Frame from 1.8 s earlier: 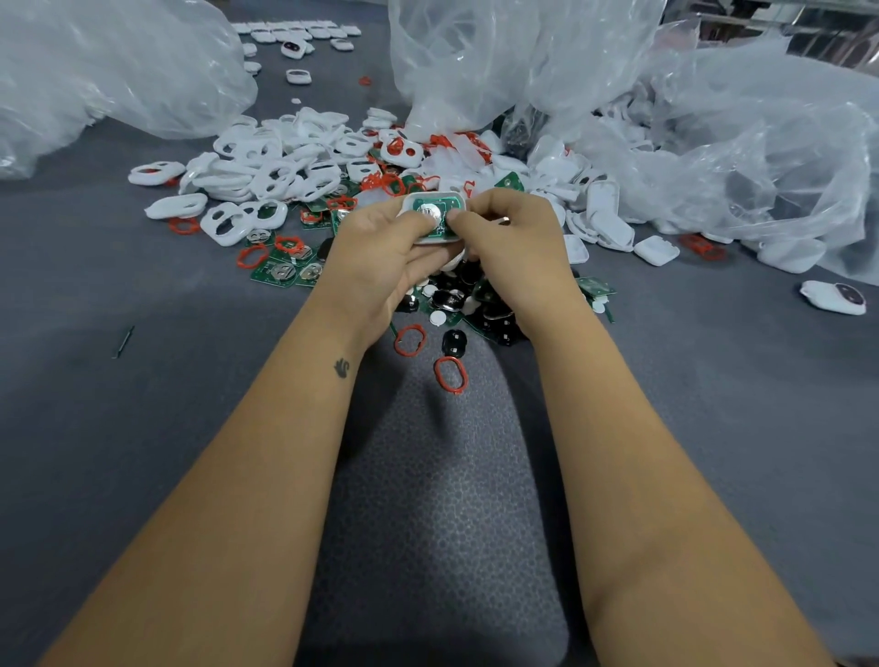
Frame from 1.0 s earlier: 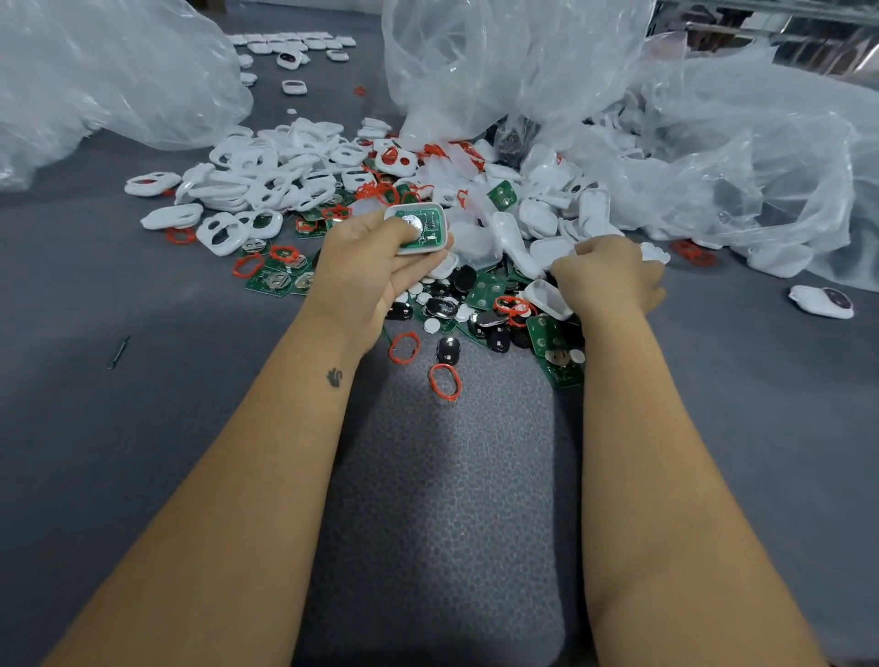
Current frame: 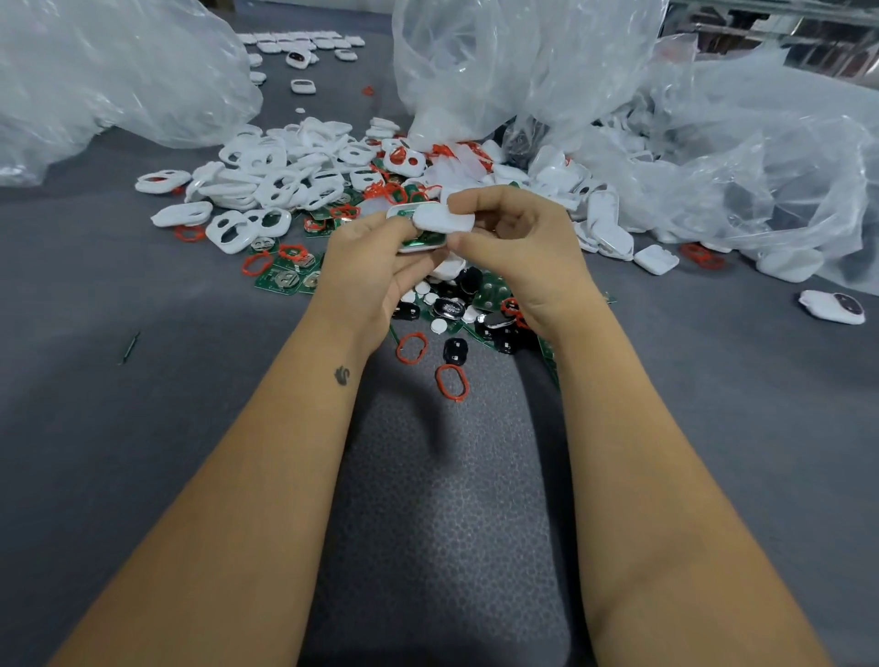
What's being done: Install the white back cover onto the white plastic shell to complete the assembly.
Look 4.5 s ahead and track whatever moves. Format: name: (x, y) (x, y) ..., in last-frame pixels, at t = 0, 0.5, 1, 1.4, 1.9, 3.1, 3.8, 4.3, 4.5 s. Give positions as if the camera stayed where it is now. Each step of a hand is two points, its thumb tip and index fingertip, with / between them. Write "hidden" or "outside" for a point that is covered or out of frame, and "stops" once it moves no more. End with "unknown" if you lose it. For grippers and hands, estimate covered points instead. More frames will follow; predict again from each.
white plastic shell: (416, 228) (426, 227) (424, 228) (421, 228) (410, 230) (429, 241) (432, 219) stops
white back cover: (444, 217) (452, 221) (472, 211) (454, 224) (445, 219) (433, 236) (435, 214) stops
left hand: (423, 231)/(438, 215) (435, 233)/(449, 202) (429, 234)/(450, 214) (429, 228)/(448, 212) (398, 212)/(419, 208) (428, 256)/(450, 234) (428, 232)/(438, 207) stops
right hand: (451, 245)/(453, 214) (455, 261)/(449, 209) (459, 236)/(461, 197) (462, 220)/(466, 184) (445, 246)/(452, 206) (429, 269)/(444, 222) (456, 237)/(442, 186) (444, 243)/(445, 191) (446, 238)/(451, 190)

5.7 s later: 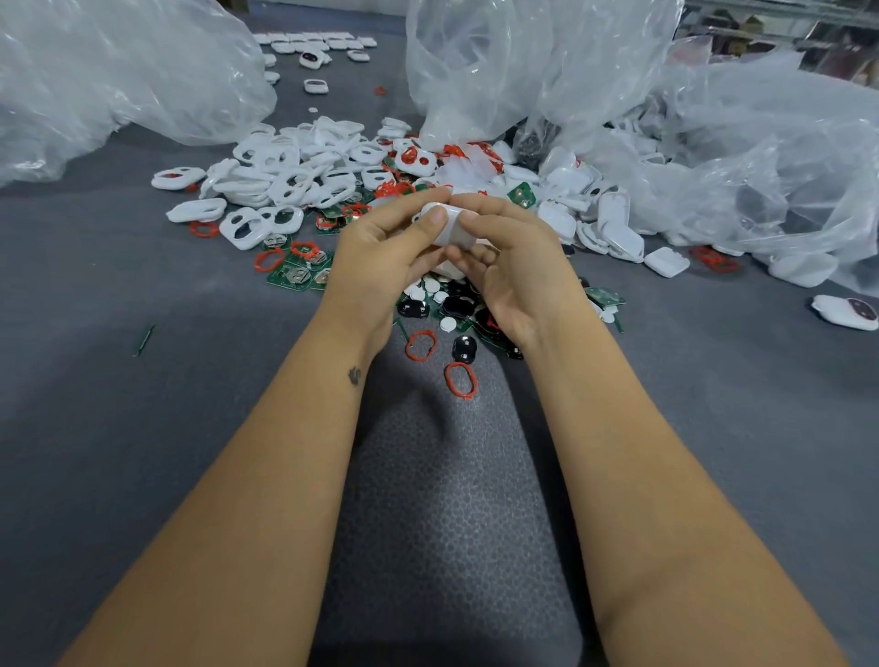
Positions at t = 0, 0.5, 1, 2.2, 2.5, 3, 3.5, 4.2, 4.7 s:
left hand: (438, 215)/(449, 195) (435, 218)/(449, 200) (431, 212)/(443, 202) (424, 207)/(431, 190) (430, 205)/(437, 183) (422, 202)/(431, 185) (428, 211)/(438, 183) (419, 200)/(441, 197) (423, 220)/(443, 203)
right hand: (460, 225)/(451, 206) (458, 227)/(451, 209) (456, 220)/(449, 210) (448, 216)/(446, 194) (450, 216)/(448, 204) (442, 220)/(441, 201) (443, 225)/(444, 189) (445, 229)/(443, 209) (462, 235)/(445, 199)

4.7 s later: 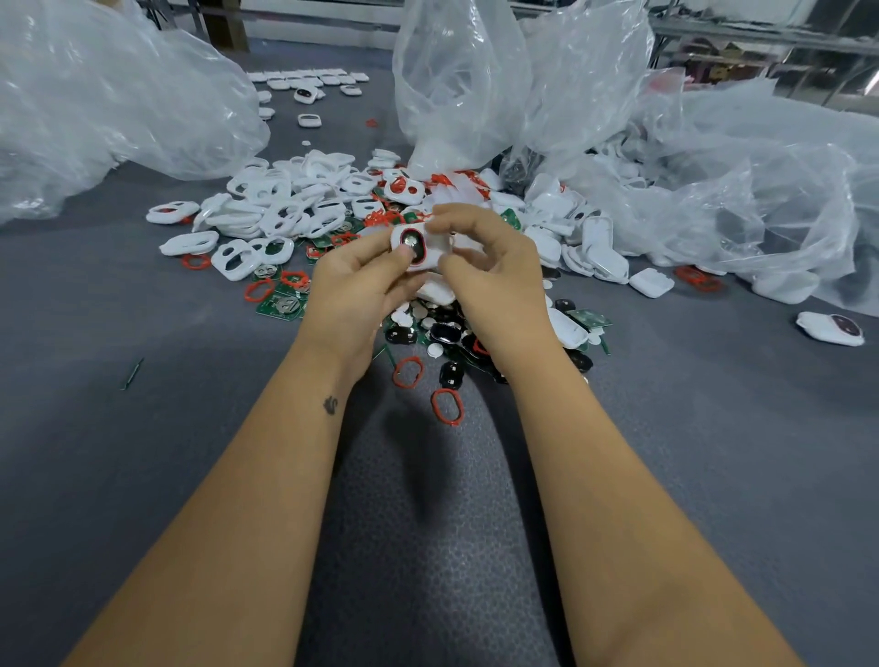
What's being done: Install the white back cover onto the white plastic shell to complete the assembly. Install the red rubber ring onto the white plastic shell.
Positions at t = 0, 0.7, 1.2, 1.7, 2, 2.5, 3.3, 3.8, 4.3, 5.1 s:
white plastic shell: (419, 246) (436, 252) (427, 255) (435, 252) (439, 259) (443, 261) (431, 226) (518, 244) (757, 314) (757, 314)
left hand: (408, 249)/(426, 233) (423, 258)/(432, 223) (420, 250)/(424, 231) (431, 259)/(439, 232) (445, 285)/(440, 230) (446, 283)/(463, 244) (423, 244)/(431, 198) (521, 256)/(530, 224) (592, 309)/(628, 306) (261, 290)/(265, 258)
right hand: (446, 263)/(428, 229) (438, 248)/(439, 244) (431, 254)/(431, 244) (440, 255)/(431, 244) (439, 256)/(434, 250) (433, 263)/(436, 253) (432, 248)/(429, 207) (531, 261)/(525, 237) (702, 324)/(729, 300) (451, 261)/(427, 242)

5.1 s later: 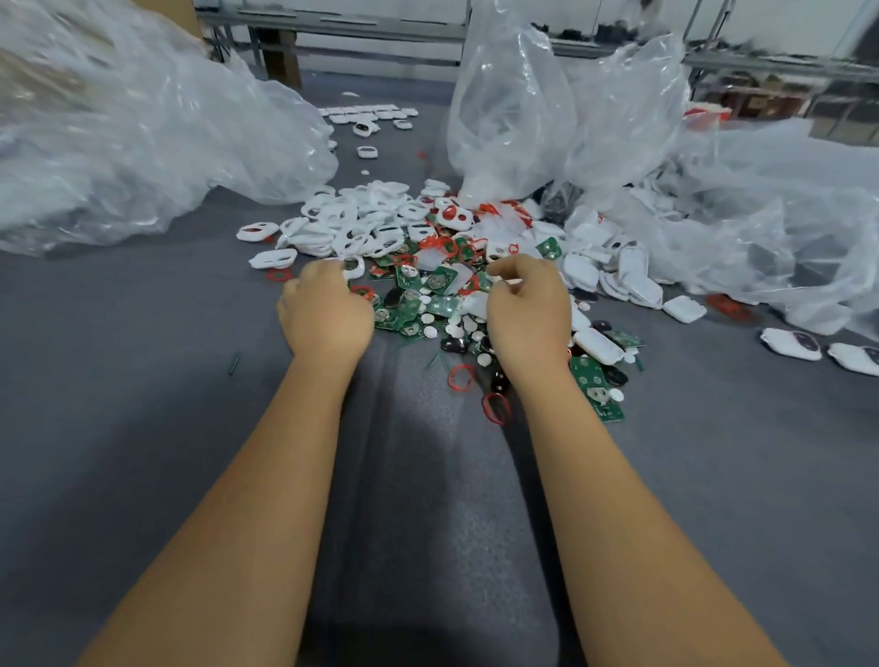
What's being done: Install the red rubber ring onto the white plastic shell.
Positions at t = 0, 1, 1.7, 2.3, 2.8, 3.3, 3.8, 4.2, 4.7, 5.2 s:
white plastic shell: hidden (344, 270) (402, 270) (413, 271) (455, 279) (456, 289) (457, 286) (455, 284) (450, 273) (448, 282)
red rubber ring: (461, 377) (461, 377) (461, 377) (461, 377) (461, 377) (461, 377) (461, 377) (461, 377) (461, 377) (472, 319)
black button: (455, 344) (455, 344) (455, 344) (473, 308) (490, 275) (492, 273) (499, 280) (492, 270) hidden hidden
left hand: (336, 302)/(339, 275) (353, 261)/(333, 249) (392, 273)/(398, 250) (406, 270)/(416, 257) (459, 280)/(444, 259) (463, 288)/(465, 273) (466, 293)/(460, 255) (461, 276)/(470, 274) (450, 273)/(467, 269) (436, 278)/(454, 260)
right hand: (505, 283)/(484, 266) (519, 278)/(508, 268) (480, 327)/(460, 323) (466, 333)/(456, 320) (497, 279)/(497, 263) (501, 276)/(497, 260) (508, 282)/(502, 254) (492, 276)/(493, 256) (517, 287)/(513, 267) (467, 332)/(464, 329)

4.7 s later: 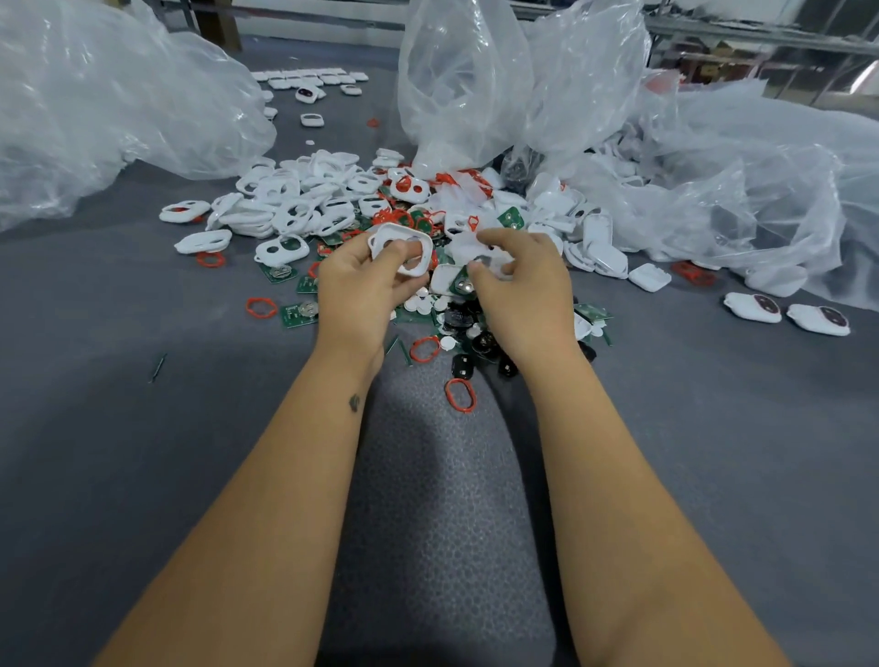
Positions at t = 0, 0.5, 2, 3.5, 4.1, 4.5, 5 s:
white plastic shell: (400, 249) (399, 257) (409, 244) (428, 259) (433, 251) (427, 249) (410, 250)
red rubber ring: (424, 349) (428, 302) (446, 252) (446, 272) (452, 269) (447, 267) (436, 264)
left hand: (403, 250)/(421, 244) (388, 256)/(406, 235) (443, 255)/(441, 237) (420, 264)/(440, 240) (430, 254)/(446, 223) (425, 253)/(447, 231) (429, 258)/(439, 236)
right hand: (477, 262)/(472, 241) (425, 314)/(421, 311) (449, 273)/(443, 237) (446, 280)/(454, 258) (453, 275)/(464, 256) (452, 266)/(454, 252) (431, 276)/(438, 243)

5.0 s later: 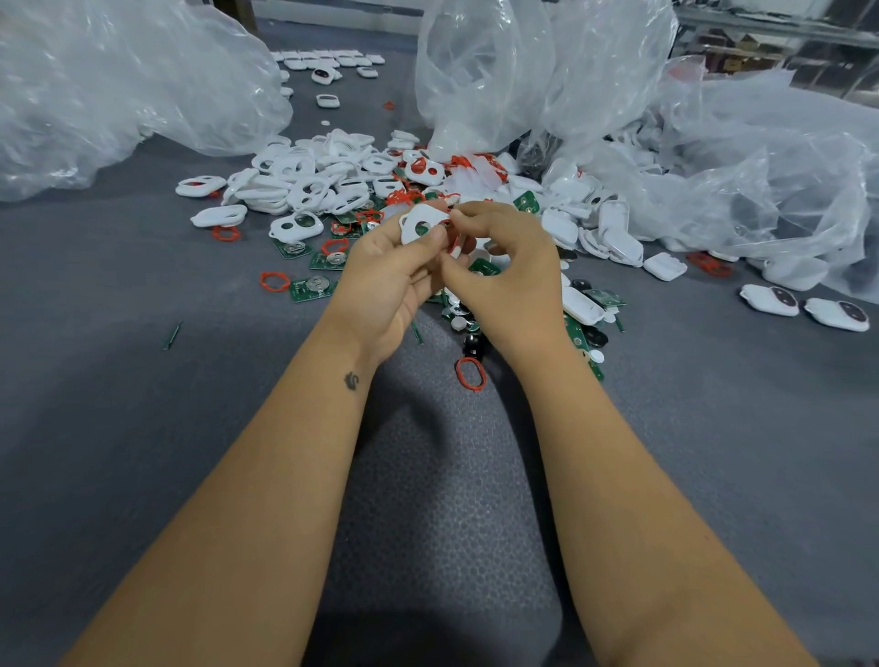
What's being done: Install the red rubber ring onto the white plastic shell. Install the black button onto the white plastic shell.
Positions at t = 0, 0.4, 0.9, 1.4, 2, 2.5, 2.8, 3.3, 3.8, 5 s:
white plastic shell: (424, 227) (423, 231) (436, 235) (355, 213) (388, 222) (414, 229) (408, 230) (411, 231) (417, 231) (446, 220)
red rubber ring: (452, 237) (441, 244) (453, 243) (372, 216) (400, 232) (427, 240) (419, 240) (422, 243) (422, 242) (448, 237)
left hand: (443, 235)/(454, 214) (436, 233)/(450, 212) (451, 249)/(458, 216) (388, 221)/(375, 207) (411, 234)/(404, 222) (426, 239)/(428, 216) (410, 238)/(419, 222) (416, 241)/(422, 222) (402, 225)/(410, 213) (445, 234)/(457, 222)
right hand: (445, 254)/(452, 220) (450, 244)/(453, 207) (454, 248)/(458, 223) (484, 261)/(461, 251) (427, 297)/(424, 289) (477, 242)/(476, 217) (486, 290)/(473, 277) (475, 304)/(462, 297) (476, 247)/(458, 220) (462, 231)/(485, 187)

